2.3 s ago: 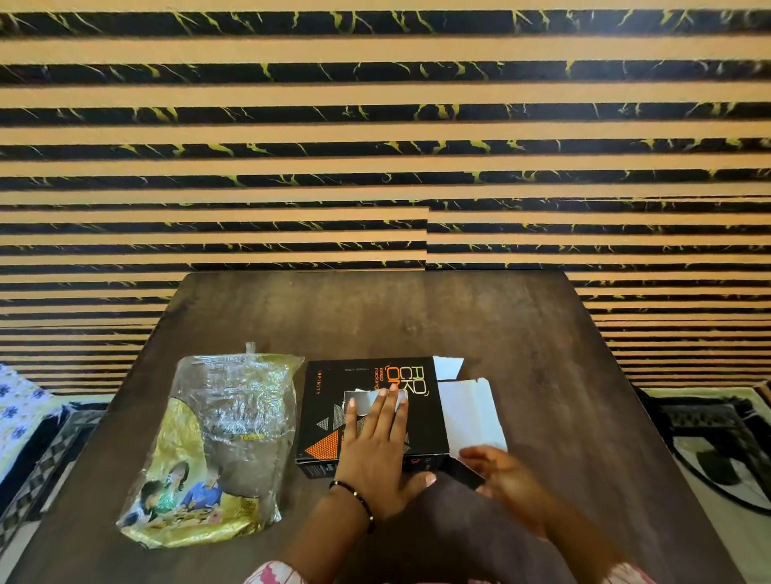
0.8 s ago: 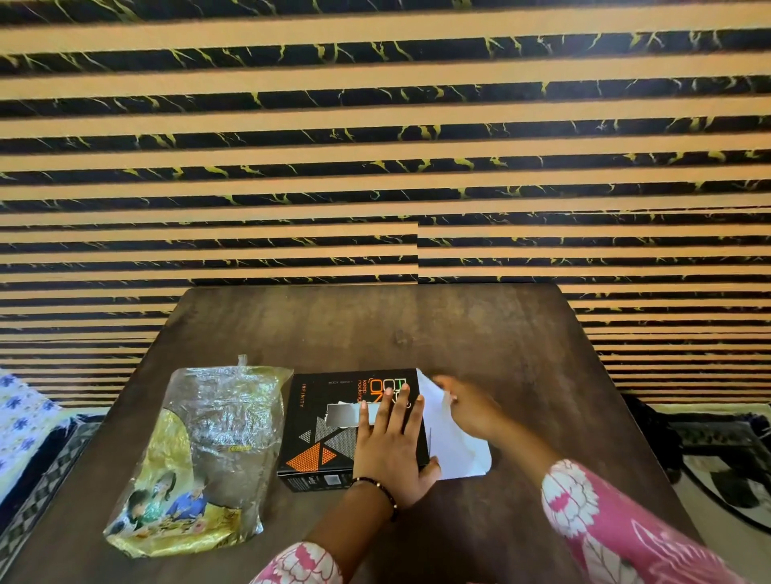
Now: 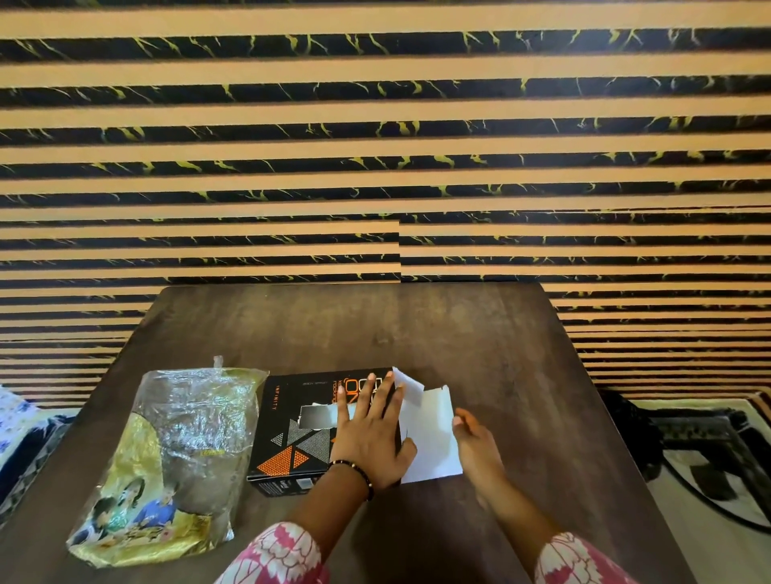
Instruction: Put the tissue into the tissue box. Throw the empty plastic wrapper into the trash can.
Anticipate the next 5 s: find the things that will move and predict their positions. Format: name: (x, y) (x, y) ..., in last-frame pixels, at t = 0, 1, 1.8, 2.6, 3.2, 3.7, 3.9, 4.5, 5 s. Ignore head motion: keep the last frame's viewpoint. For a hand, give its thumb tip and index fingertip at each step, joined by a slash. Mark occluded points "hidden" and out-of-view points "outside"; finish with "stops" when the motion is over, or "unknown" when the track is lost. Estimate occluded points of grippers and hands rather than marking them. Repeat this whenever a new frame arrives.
black and orange tissue box: (328, 430) (321, 431) (321, 433) (328, 426) (349, 324) (351, 282) (352, 282) (356, 290) (356, 290)
clear and yellow plastic wrapper: (176, 464) (176, 464) (176, 464) (176, 464) (176, 464) (176, 464) (176, 464) (186, 492) (342, 427)
left hand: (410, 435)/(399, 379) (409, 417)/(407, 386) (392, 394)/(396, 369) (296, 432)/(278, 400) (331, 328)/(315, 302) (338, 287)/(322, 266) (339, 286)/(322, 265) (274, 429)/(245, 412) (343, 524)/(360, 454)
right hand: (450, 420)/(448, 416) (419, 433)/(429, 407) (384, 446)/(389, 405) (337, 449)/(364, 411) (355, 332)/(377, 308) (362, 286)/(376, 264) (362, 285)/(376, 264) (329, 424)/(357, 395) (366, 467)/(391, 430)

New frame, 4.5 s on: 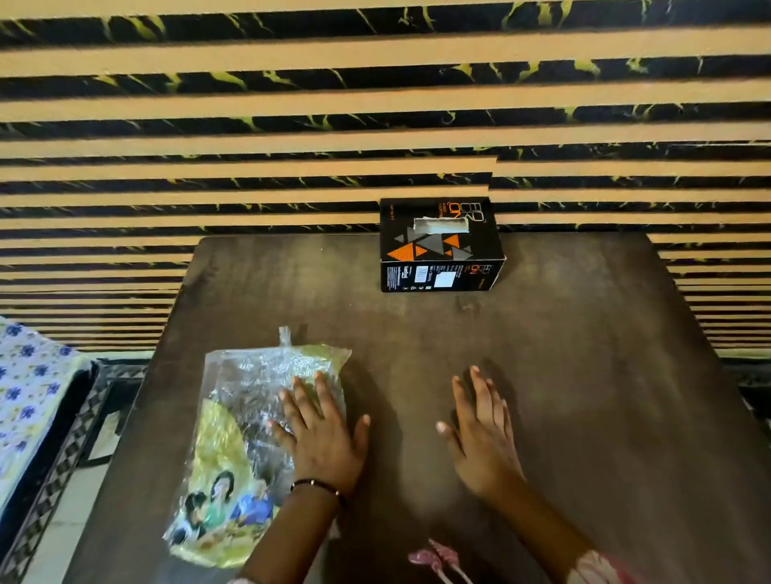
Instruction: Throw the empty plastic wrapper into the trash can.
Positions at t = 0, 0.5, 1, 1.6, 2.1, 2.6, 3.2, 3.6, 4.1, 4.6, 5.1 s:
clear and yellow plastic wrapper: (253, 452) (407, 389) (407, 388) (461, 392) (469, 361) (483, 382) (487, 396) (472, 389) (474, 375) (506, 409) (581, 435)
left hand: (368, 419)/(325, 393) (457, 523)/(465, 444) (394, 461)/(353, 426) (475, 475)/(437, 427) (476, 443)/(476, 422) (525, 482)/(478, 389) (523, 476)/(521, 446) (497, 462)/(491, 415) (512, 462)/(520, 438) (553, 495)/(543, 459) (661, 530)/(701, 546)
right hand: (436, 418)/(455, 378) (497, 477)/(506, 424) (439, 507)/(453, 438) (496, 483)/(480, 443) (513, 470)/(573, 413) (531, 479)/(541, 453) (546, 479)/(536, 436) (523, 449)/(531, 431) (512, 466)/(512, 438) (551, 483)/(539, 458) (726, 569)/(708, 523)

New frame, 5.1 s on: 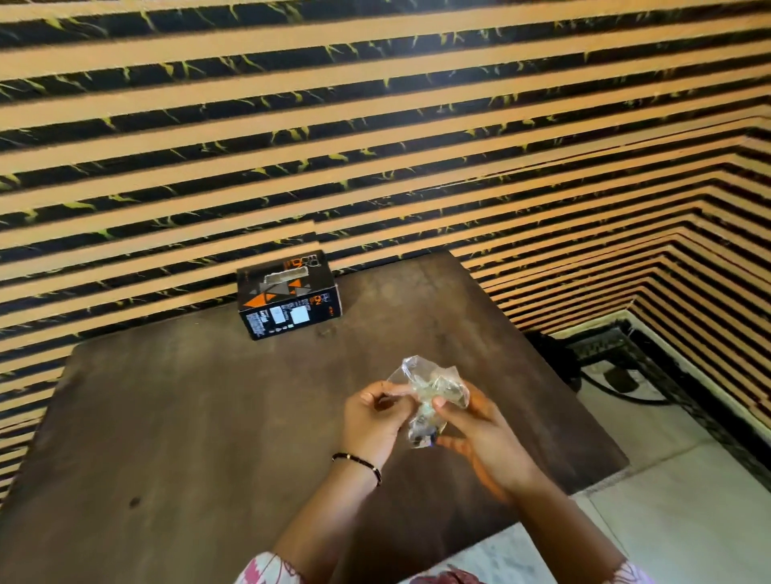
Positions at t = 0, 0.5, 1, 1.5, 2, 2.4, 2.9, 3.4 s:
clear and yellow plastic wrapper: (429, 399) (693, 459) outside (734, 304) (667, 280) (629, 281) (565, 341) (525, 382)
left hand: (412, 402)/(419, 394) (668, 454)/(683, 447) outside (715, 310)/(721, 301) (640, 290)/(636, 280) (591, 302)/(580, 299) (552, 359)/(532, 352) (532, 392)/(516, 372)
right hand: (435, 401)/(427, 383) (699, 462)/(703, 459) outside (730, 313)/(731, 273) (673, 281)/(662, 271) (637, 282)/(625, 275) (566, 336)/(570, 344) (529, 380)/(525, 378)

